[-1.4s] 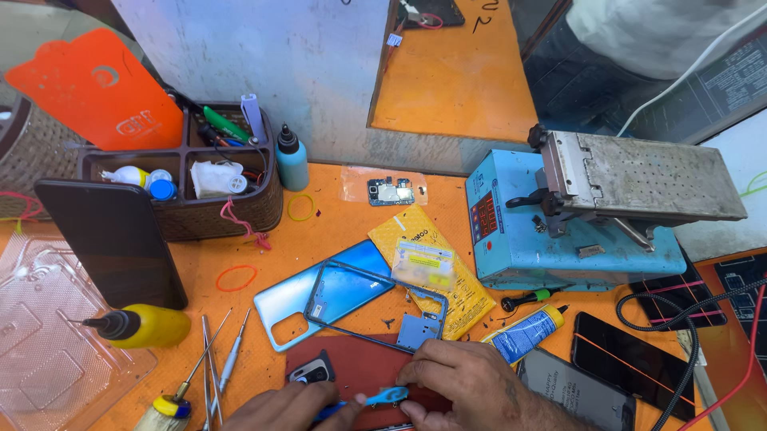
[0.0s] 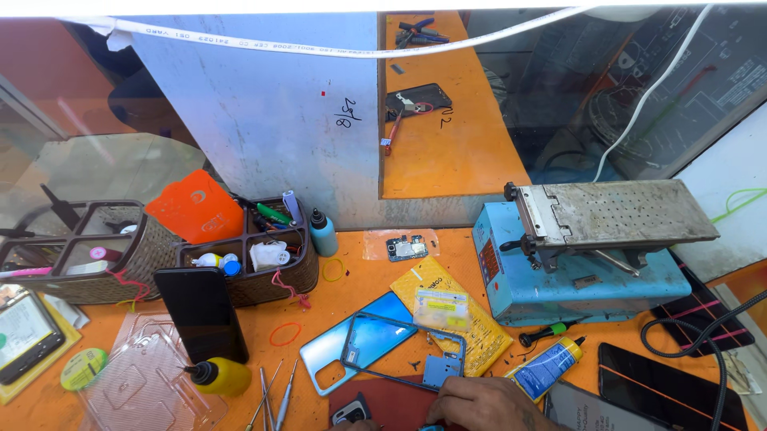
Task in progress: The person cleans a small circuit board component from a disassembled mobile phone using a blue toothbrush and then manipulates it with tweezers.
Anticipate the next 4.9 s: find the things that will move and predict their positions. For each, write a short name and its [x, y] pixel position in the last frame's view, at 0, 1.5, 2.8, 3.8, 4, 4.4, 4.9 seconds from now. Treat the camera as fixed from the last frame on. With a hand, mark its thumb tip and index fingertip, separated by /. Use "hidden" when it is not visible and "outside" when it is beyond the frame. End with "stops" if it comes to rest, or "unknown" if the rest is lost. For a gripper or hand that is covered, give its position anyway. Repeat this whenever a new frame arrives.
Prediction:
blue toothbrush: hidden outside outside [392, 411] [393, 416] [391, 426] [376, 423]
small circuit board: hidden hidden hidden [460, 405] [461, 408] [462, 420] [459, 426]
left hand: outside/[374, 422] outside/[383, 424] outside/[381, 425] outside/[401, 415] outside/[409, 414] outside/[408, 426] outside/[395, 424]
right hand: [450, 424]/[442, 421] [460, 426]/[448, 417] outside/[447, 419] [466, 420]/[464, 398] [468, 423]/[465, 399] outside/[471, 411] [476, 430]/[474, 420]

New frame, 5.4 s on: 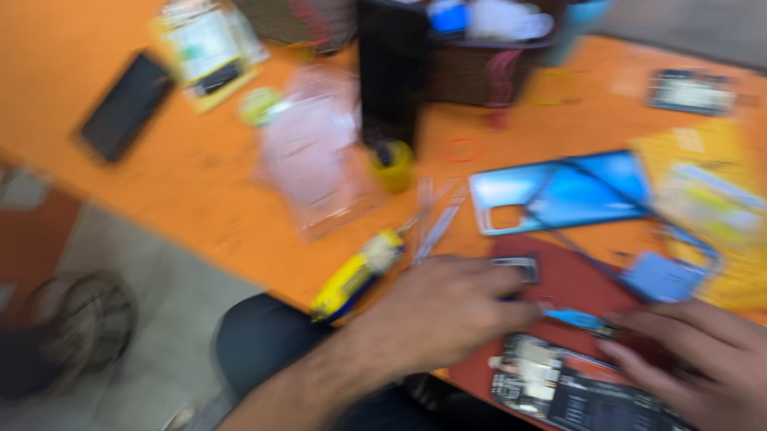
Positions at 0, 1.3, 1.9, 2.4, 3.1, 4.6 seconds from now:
blue toothbrush: [533, 311] [410, 358] [405, 356] [421, 354] [416, 348] [404, 362]
small circuit board: [603, 328] [464, 345] [461, 355] [462, 354] [456, 350] [456, 345]
left hand: [500, 329]/[529, 319] [404, 390]/[426, 361] [405, 388]/[432, 353] [411, 387]/[433, 348] [407, 377]/[429, 343] [391, 389]/[415, 356]
right hand: [614, 347]/[622, 318] [488, 366]/[484, 343] [482, 369]/[471, 329] [481, 372]/[468, 311] [481, 378]/[474, 356] [475, 364]/[471, 336]

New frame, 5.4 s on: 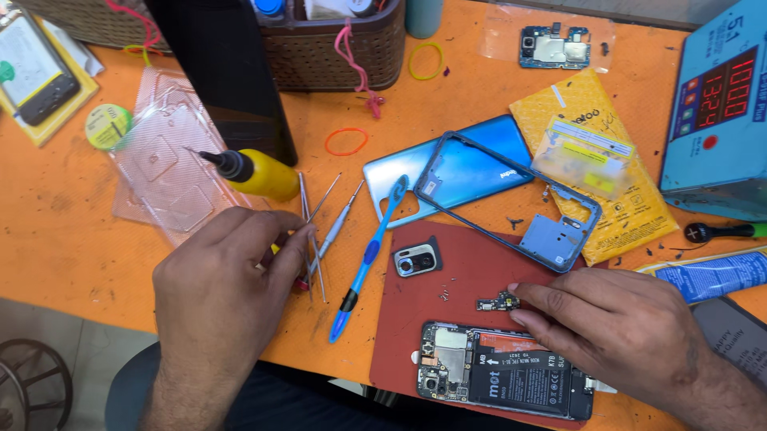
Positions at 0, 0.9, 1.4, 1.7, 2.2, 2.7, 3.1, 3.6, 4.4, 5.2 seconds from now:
metal tweezers: [312, 237] [330, 245] [328, 363] [455, 350] [458, 346] [457, 350] [454, 352] [444, 351] [443, 356] [444, 360]
left hand: [312, 235]/[295, 233] [325, 270]/[307, 257] [396, 324]/[393, 309] [487, 335]/[481, 317] [489, 330]/[481, 316] [488, 331]/[480, 322] [489, 333]/[482, 322] [476, 334]/[470, 319] [474, 330]/[476, 310] [475, 331]/[470, 322]

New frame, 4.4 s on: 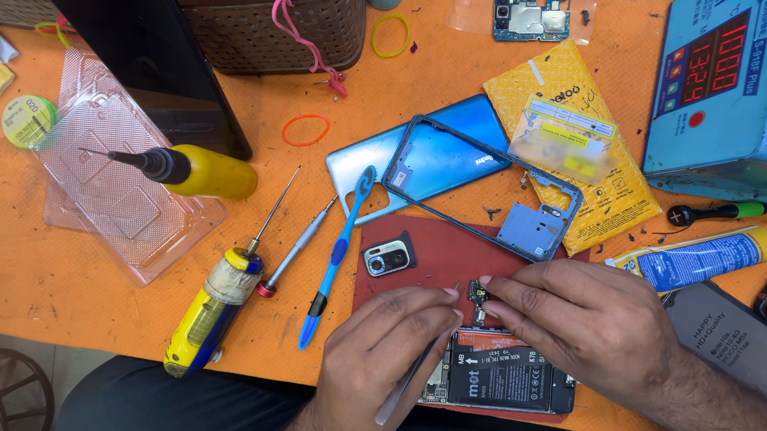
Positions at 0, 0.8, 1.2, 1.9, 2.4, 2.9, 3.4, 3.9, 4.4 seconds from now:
left hand: [448, 335]/[447, 316] [448, 335]/[442, 328] [446, 333]/[440, 326] [444, 336]/[442, 328] [443, 339]/[438, 327] [443, 338]/[438, 325] [446, 341]/[441, 331] stops
right hand: [496, 320]/[495, 287] [497, 324]/[483, 286] stops

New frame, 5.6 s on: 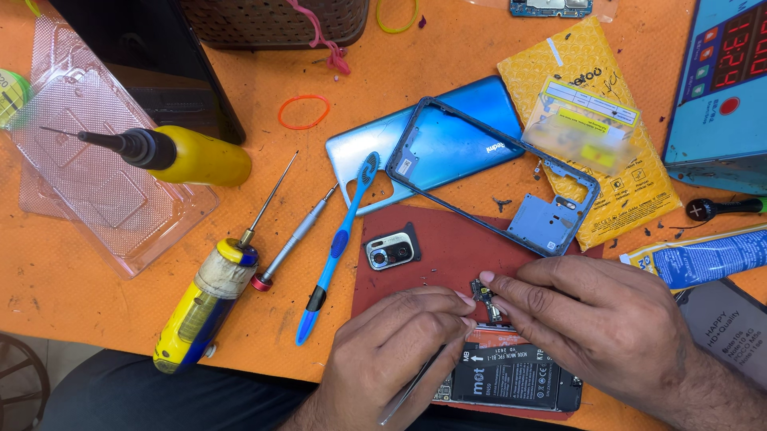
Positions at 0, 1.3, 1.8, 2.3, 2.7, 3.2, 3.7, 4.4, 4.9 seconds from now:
metal tweezers: [427, 363] [418, 348] [428, 353] [428, 362] [428, 365] [428, 366] [439, 365] [436, 366] [420, 358]
left hand: [457, 340]/[461, 326] [458, 329]/[447, 312] [461, 319]/[450, 298] [465, 331]/[453, 317] [467, 331]/[455, 325] [466, 328]/[455, 323] [475, 336]/[461, 327] [470, 333]/[456, 327] [463, 327]/[447, 320]
right hand: [509, 320]/[493, 283] [514, 309]/[503, 276] [500, 322]/[510, 286] stops

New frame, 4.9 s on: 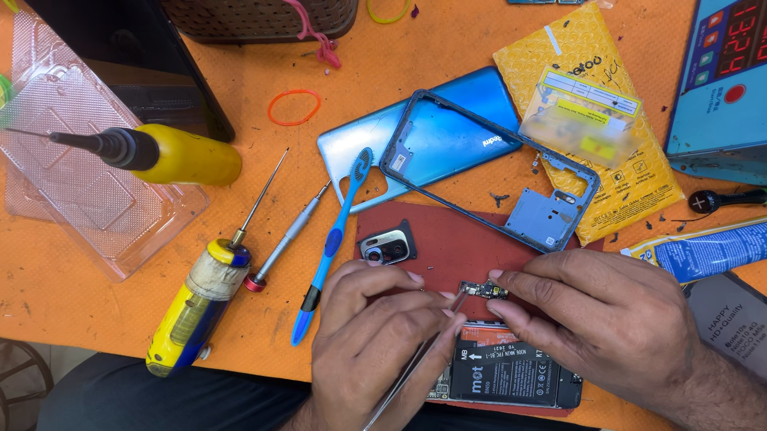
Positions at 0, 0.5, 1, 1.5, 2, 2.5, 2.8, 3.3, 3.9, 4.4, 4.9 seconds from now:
metal tweezers: [415, 359] [421, 362] [423, 362] [437, 367] [433, 365] [436, 365] [437, 365] [421, 353] [418, 360] [430, 366] [429, 365]
left hand: [458, 327]/[442, 320] [457, 327]/[442, 322] [459, 328]/[447, 319] [470, 340]/[458, 331] [470, 336]/[455, 330] [471, 341]/[457, 330] [468, 338]/[452, 327] [463, 330]/[444, 316] [459, 333]/[441, 323] [466, 337]/[451, 331] [463, 342]/[452, 331]

